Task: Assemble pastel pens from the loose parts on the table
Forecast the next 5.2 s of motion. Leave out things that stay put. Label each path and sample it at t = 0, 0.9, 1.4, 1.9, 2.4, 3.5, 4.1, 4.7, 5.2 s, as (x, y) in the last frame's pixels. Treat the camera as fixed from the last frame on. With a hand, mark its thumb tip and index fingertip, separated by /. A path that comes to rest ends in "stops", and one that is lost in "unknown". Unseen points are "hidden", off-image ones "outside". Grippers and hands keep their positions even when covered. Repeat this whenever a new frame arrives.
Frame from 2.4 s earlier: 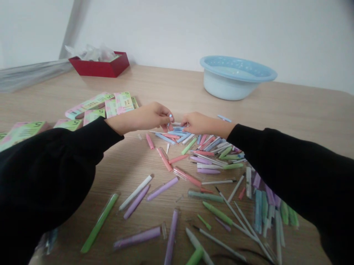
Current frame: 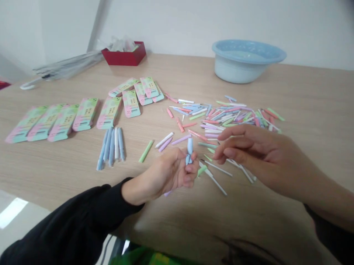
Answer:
light blue pen barrel: (190, 149) (198, 168) (192, 158) (193, 159) (193, 162) (191, 162) (191, 163) (194, 162) (191, 159)
left hand: (191, 156)/(193, 161) (203, 165)/(198, 184) (197, 155)/(198, 169) (201, 158)/(197, 173) (207, 163)/(204, 175) (204, 163)/(201, 170) (206, 163)/(201, 174) (203, 165)/(202, 176) (196, 160)/(200, 167)
right hand: (223, 152)/(216, 141) (217, 168)/(213, 166) (210, 175)/(205, 182) (208, 172)/(202, 169) (217, 166)/(216, 164) (210, 171)/(207, 171) (210, 172)/(207, 171) (205, 176)/(199, 179) (197, 179)/(187, 177)

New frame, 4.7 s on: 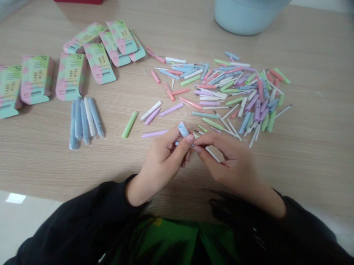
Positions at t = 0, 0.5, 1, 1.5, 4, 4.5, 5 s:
light blue pen barrel: (184, 132) (180, 129) (182, 116) (178, 116) (169, 135) (169, 138) (169, 138)
small blue pen plunger: hidden hidden (189, 146) (192, 142) (191, 139) (191, 143) (190, 144)
left hand: (196, 135)/(194, 148) (186, 129)/(192, 137) (188, 116)/(193, 129) (180, 115)/(195, 130) (189, 135)/(181, 155) (186, 136)/(183, 160) (189, 136)/(180, 158)
right hand: (197, 147)/(191, 151) (188, 151)/(177, 150) (184, 156)/(172, 147) (190, 148)/(177, 139) (200, 147)/(193, 150) (199, 153)/(181, 139) (194, 147)/(189, 135)

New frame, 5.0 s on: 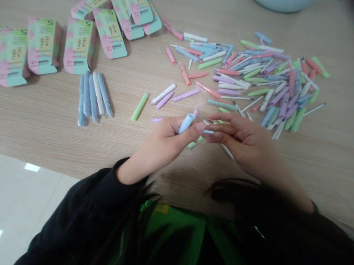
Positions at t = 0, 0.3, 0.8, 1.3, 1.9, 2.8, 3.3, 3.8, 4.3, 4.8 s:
light blue pen barrel: (186, 124) (185, 124) (189, 130) (192, 136) (193, 131) (184, 121) (182, 120) (187, 126) (190, 127) (216, 138)
small blue pen plunger: (208, 132) (207, 133) (207, 135) (210, 139) (212, 135) (211, 132) (207, 136) (208, 132) (209, 132) (240, 127)
left hand: (210, 123)/(196, 147) (206, 124)/(197, 148) (206, 131)/(195, 148) (207, 135)/(200, 148) (214, 137)/(212, 151) (216, 126)/(207, 136) (216, 133)/(207, 140) (211, 130)/(204, 142) (223, 135)/(204, 144) (217, 142)/(220, 153)
right hand: (210, 137)/(206, 123) (209, 140)/(205, 136) (215, 139)/(201, 138) (215, 140)/(203, 140) (214, 142)/(199, 129) (212, 143)/(202, 128) (208, 144)/(201, 122) (212, 137)/(207, 131) (209, 139)/(198, 130) (250, 121)/(254, 123)

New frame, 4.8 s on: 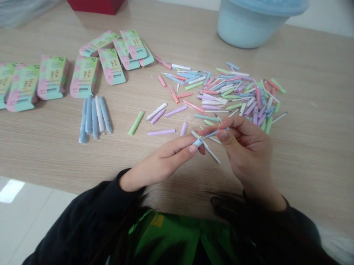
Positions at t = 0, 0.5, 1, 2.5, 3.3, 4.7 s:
light blue pen barrel: (196, 144) (155, 122) (145, 122) (142, 128) stops
light blue pen barrel: hidden hidden hidden (179, 73) (186, 148) (151, 166)
small blue pen plunger: (211, 135) (225, 130) (210, 136) (214, 144) (229, 138) (202, 141)
left hand: (199, 148)/(204, 157) (160, 124)/(157, 132) (150, 123)/(148, 119) (178, 77)/(176, 76) (193, 148)/(184, 151) (142, 150)/(150, 160)
right hand: (216, 130)/(220, 131) (220, 128)/(221, 128) (207, 137)/(205, 138) (214, 146)/(208, 150) (227, 140)/(232, 138) (202, 144)/(201, 142)

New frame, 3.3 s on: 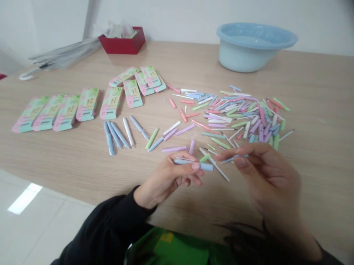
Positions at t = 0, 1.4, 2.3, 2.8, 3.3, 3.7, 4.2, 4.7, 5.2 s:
light blue pen barrel: (196, 165) (171, 181) (169, 149) (179, 152) (175, 157) (179, 160) (179, 162) (184, 155) (188, 157)
small blue pen plunger: (235, 158) (211, 157) (205, 144) (210, 144) (209, 139) (205, 143) (206, 142) (208, 141) (211, 139)
left hand: (203, 165)/(195, 168) (164, 167)/(171, 176) (166, 155)/(173, 154) (178, 159)/(186, 159) (185, 163)/(184, 165) (189, 165)/(187, 172) (189, 166)/(185, 173) (183, 161)/(187, 172) (190, 166)/(199, 161)
right hand: (233, 159)/(236, 158) (211, 160)/(210, 158) (205, 147)/(203, 146) (210, 145)/(206, 143) (210, 142)/(203, 140) (207, 142)/(202, 143) (213, 140)/(203, 136) (203, 142)/(201, 144) (211, 137)/(206, 130)

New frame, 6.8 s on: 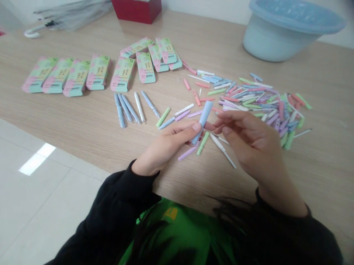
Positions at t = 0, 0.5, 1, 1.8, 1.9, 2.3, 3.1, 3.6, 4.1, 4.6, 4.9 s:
light blue pen barrel: (202, 121) (208, 119) (215, 146) (185, 136) (181, 127) (193, 130) (218, 148) (217, 148) (213, 144) (210, 146) (204, 147)
white pen refill: (222, 140) (222, 140) (222, 140) (222, 140) (222, 140) (225, 141) (292, 110) (294, 109) (256, 121) (227, 131) (212, 133)
left hand: (204, 125)/(215, 133) (211, 119)/(223, 128) (214, 147)/(223, 154) (187, 142)/(195, 146) (186, 138)/(192, 141) (196, 140)/(201, 140) (216, 157)/(224, 157) (215, 155)/(222, 157) (214, 151)/(217, 160) (218, 150)/(217, 161) (210, 146)/(202, 165)
right hand: (220, 131)/(216, 117) (230, 123)/(230, 108) (216, 157)/(212, 139) (257, 140)/(249, 136) (258, 140)/(250, 138) (227, 141)/(225, 145) (268, 118)/(275, 111) (266, 123)/(277, 113) (243, 130)/(238, 116) (218, 136)/(205, 139) (206, 139)/(195, 148)

